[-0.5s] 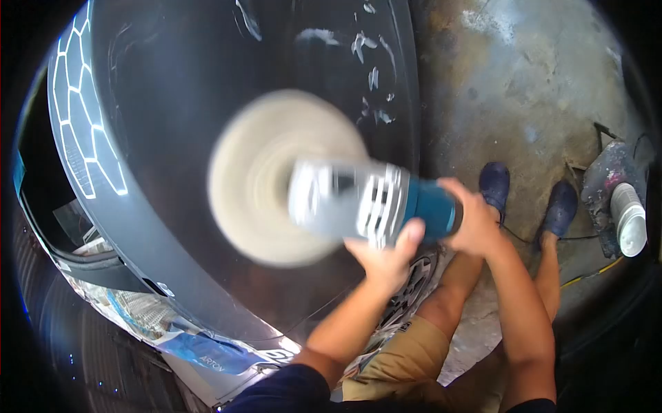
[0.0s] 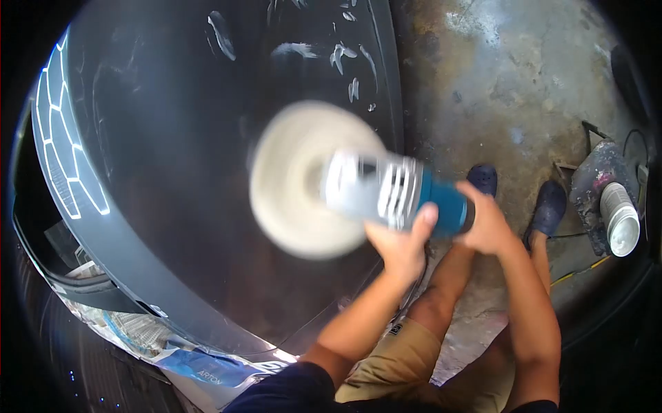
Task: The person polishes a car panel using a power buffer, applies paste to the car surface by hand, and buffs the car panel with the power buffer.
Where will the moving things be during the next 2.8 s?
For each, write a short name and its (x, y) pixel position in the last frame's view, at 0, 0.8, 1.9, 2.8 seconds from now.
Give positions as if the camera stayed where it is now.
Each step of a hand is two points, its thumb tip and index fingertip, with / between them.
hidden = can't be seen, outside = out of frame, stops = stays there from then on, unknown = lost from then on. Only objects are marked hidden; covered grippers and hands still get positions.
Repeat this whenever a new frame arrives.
teal and silver power buffer with wool pad: (370, 188) (333, 278) (325, 306) (378, 241)
left hand: (430, 207)/(396, 183) (380, 309)/(341, 251) (377, 345)/(334, 287) (428, 264)/(400, 229)
right hand: (450, 236)/(450, 188) (430, 295)/(431, 248) (418, 304)/(408, 264) (441, 274)/(448, 236)

